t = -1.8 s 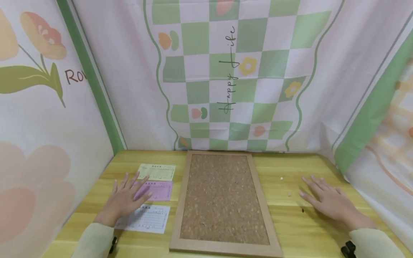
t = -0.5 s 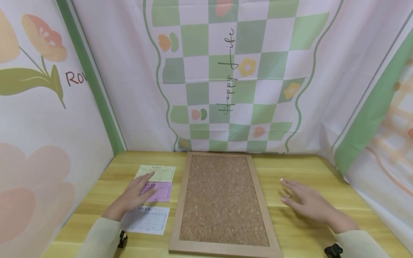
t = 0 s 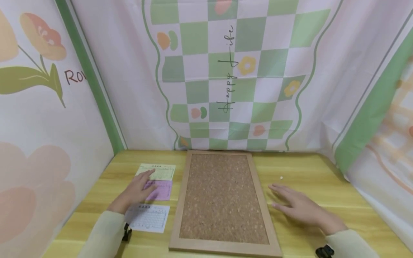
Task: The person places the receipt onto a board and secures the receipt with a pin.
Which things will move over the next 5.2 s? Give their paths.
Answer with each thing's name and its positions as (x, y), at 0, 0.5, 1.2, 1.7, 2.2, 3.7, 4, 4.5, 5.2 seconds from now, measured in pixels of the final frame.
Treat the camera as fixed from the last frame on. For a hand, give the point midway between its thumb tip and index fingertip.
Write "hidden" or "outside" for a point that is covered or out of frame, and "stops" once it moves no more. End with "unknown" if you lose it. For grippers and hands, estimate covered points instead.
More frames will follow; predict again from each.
left hand: (164, 177) (163, 172) (157, 167) (157, 167) (153, 167) (154, 172) (156, 173) (155, 172) (152, 168)
right hand: (279, 195) (270, 199) unknown

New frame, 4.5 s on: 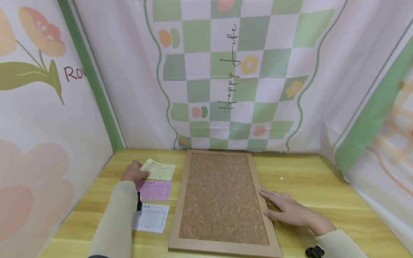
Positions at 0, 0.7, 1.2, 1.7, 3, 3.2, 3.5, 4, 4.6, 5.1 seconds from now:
yellow paper receipt: (157, 170) (157, 170) (157, 169) (157, 167) (163, 162) (165, 162) (169, 162) (177, 162) (184, 162) (190, 163)
left hand: (155, 171) (152, 167) (150, 164) (149, 163) (154, 158) (156, 159) (160, 158) (168, 158) (175, 158) (181, 158)

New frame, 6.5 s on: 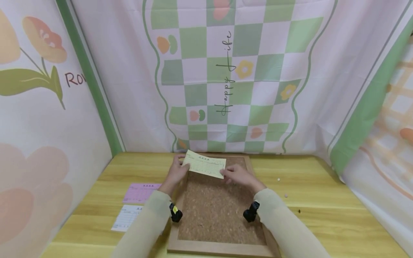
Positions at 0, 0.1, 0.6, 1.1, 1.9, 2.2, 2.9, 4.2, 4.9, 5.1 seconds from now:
yellow paper receipt: (205, 165) (206, 165) (212, 166) (218, 169) (218, 173) stops
left hand: (196, 160) (196, 160) (200, 165) (206, 167) (207, 171) (207, 172) (206, 172) (209, 172) stops
right hand: (231, 175) (232, 175) (240, 173) (246, 176) (247, 176) (247, 178) stops

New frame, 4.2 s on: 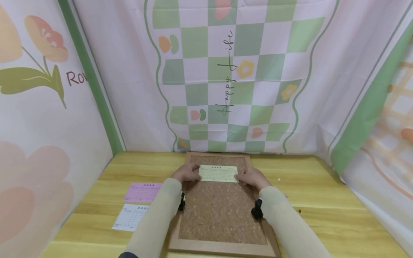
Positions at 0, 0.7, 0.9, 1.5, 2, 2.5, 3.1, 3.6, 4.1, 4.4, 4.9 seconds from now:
small white push pin: (279, 179) (279, 179) (279, 179) (279, 179) (279, 179) (279, 179) (278, 180) (278, 180) (277, 178) (274, 177) (260, 170)
right hand: (248, 178) (248, 178) (249, 178) (256, 176) (278, 172) (290, 179) (289, 182) (290, 181) (288, 180) (283, 178) (270, 172)

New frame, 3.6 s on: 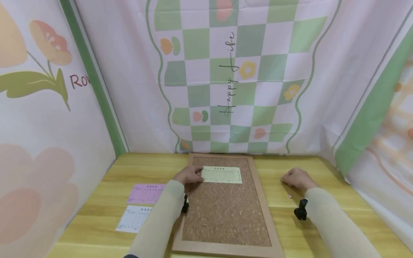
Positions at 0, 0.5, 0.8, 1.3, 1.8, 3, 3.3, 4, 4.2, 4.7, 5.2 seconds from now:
small white push pin: (282, 181) (280, 179) (277, 178) (264, 171) (249, 168) (224, 166) (220, 166) stops
right hand: (294, 182) (291, 181) (287, 179) (273, 173) (259, 167) (234, 165) (231, 166) stops

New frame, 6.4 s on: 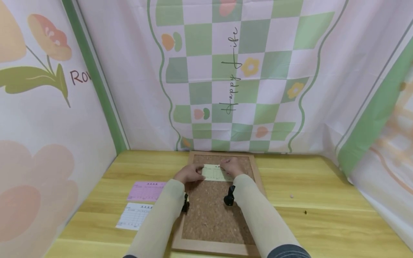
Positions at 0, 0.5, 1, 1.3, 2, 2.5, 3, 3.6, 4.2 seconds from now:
right hand: (230, 166) (231, 167) (231, 167) (232, 167) (232, 166) (235, 166) (241, 167) (254, 173) (263, 177)

